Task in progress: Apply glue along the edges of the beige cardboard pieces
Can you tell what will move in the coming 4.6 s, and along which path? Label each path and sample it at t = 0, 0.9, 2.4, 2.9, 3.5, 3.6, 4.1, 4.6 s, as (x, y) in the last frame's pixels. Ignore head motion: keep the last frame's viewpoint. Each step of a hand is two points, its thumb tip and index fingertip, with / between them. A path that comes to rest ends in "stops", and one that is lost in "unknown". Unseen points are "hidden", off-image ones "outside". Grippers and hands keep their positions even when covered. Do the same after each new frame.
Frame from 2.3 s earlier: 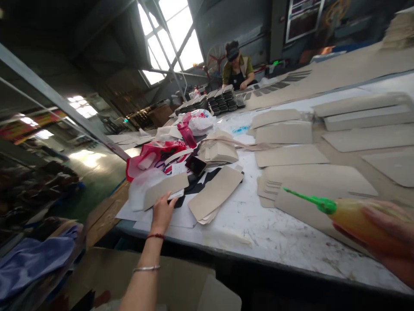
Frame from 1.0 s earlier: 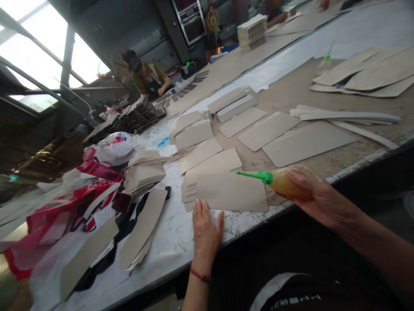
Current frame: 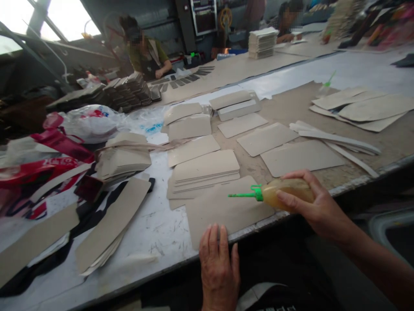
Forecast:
glue bottle with green nozzle: (283, 194) (224, 214) (281, 192) (268, 190) (264, 186) (262, 187) (257, 188) (262, 188)
beige cardboard piece: (226, 212) (211, 216) (218, 219) (219, 218) (214, 218) (212, 219) (210, 219) (209, 218)
left hand: (228, 246)/(225, 229) (229, 244)/(224, 230) (239, 238)/(235, 225) (253, 220)/(243, 202) (223, 197)/(224, 196) stops
right hand: (277, 195)/(284, 183) (223, 217)/(220, 209) (278, 185)/(287, 180) (271, 182)/(272, 182) (269, 174)/(267, 177) (267, 175)/(265, 177) (260, 175)/(260, 179) (261, 174)/(262, 178)

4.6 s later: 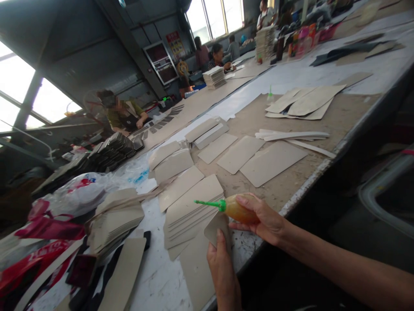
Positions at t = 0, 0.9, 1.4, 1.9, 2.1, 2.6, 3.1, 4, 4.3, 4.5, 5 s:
glue bottle with green nozzle: (241, 208) (270, 204) (261, 213) (263, 211) (258, 215) (259, 215) (269, 218) (261, 217) (245, 226) (236, 241) (203, 271)
beige cardboard piece: (203, 259) (217, 253) (217, 256) (217, 256) (217, 256) (217, 255) (229, 260) (230, 270) (226, 263) (225, 268) (221, 280)
left hand: (218, 229)/(218, 222) (251, 255)/(251, 238) (252, 252)/(250, 238) (252, 251)/(250, 238) (252, 251)/(250, 238) (251, 252)/(250, 239) (260, 262)/(260, 245) (257, 263)/(261, 245) (242, 272)/(250, 258) (239, 291)/(242, 270) (240, 292)/(242, 275)
right hand: (235, 196)/(240, 198) (264, 210)/(266, 195) (259, 218)/(254, 208) (260, 217)/(256, 208) (256, 222)/(251, 212) (258, 219)/(253, 210) (264, 222)/(264, 207) (252, 222)/(259, 204) (236, 230)/(243, 215) (230, 247)/(232, 229) (204, 275)/(195, 269)

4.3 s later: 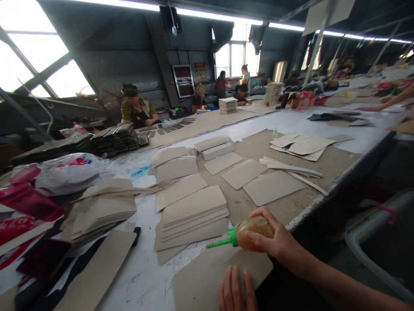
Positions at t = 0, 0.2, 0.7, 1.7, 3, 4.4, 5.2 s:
glue bottle with green nozzle: (254, 233) (243, 246) (208, 270) (211, 266) (256, 231) (263, 228) (257, 233)
beige cardboard piece: (220, 276) (220, 282) (214, 294) (215, 292) (221, 282) stops
left hand: (237, 289)/(246, 275) (232, 310)/(238, 286) (235, 309)/(238, 290) (234, 310)/(237, 289) (234, 306)/(237, 284) stops
right hand: (246, 234)/(250, 224) (237, 251)/(239, 235) (207, 276)/(201, 265) (211, 270)/(204, 264) (256, 237)/(250, 229) (255, 230)/(259, 218) (250, 236)/(252, 228)

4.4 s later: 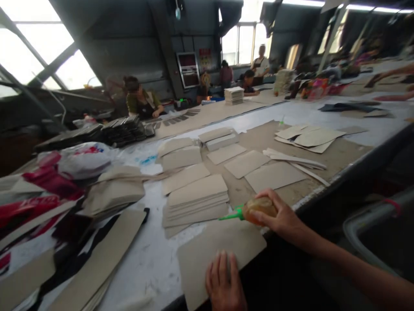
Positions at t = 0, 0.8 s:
right hand: (251, 212)/(256, 203) (246, 217)/(249, 210)

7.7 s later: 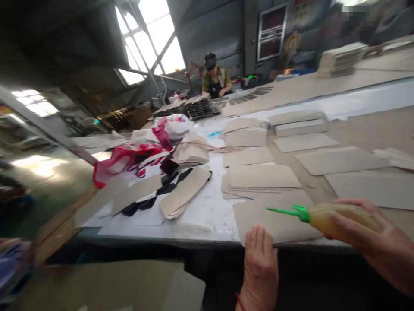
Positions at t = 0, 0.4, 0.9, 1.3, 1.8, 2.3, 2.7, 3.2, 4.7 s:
glue bottle with green nozzle: (340, 221) (302, 216) (284, 217) (281, 213) (283, 217) (276, 217) (284, 218) (360, 218) (353, 218)
beige cardboard piece: (278, 221) (268, 217) (267, 218) (268, 218) (267, 216) (267, 217) (268, 216) (263, 220) (262, 223)
left hand: (273, 250)/(272, 234) (257, 246)/(263, 236) (260, 247)/(263, 237) (260, 247)/(263, 237) (258, 247)/(263, 237) (260, 247)/(263, 237) (260, 246)/(264, 237) (257, 248)/(260, 239) (282, 244)/(288, 231)
right hand: (332, 215)/(336, 208) (293, 215)/(301, 206) (280, 220)/(281, 210) (279, 216)/(278, 209) (281, 221)/(276, 213) (278, 222)/(270, 213) (285, 221)/(278, 213) (348, 218)/(360, 209) (341, 220)/(341, 211)

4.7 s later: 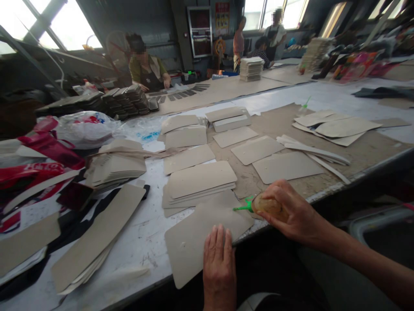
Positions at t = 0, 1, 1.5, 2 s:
glue bottle with green nozzle: (268, 206) (190, 234) (188, 233) (213, 222)
beige cardboard piece: (207, 234) (204, 248) (204, 248) (207, 246)
left hand: (227, 247)/(229, 233) (226, 265)/(232, 250) (227, 265)/(231, 249) (221, 267)/(228, 249)
right hand: (262, 210)/(261, 203) (192, 238)/(184, 233) (192, 237)/(182, 235) (211, 226)/(208, 220)

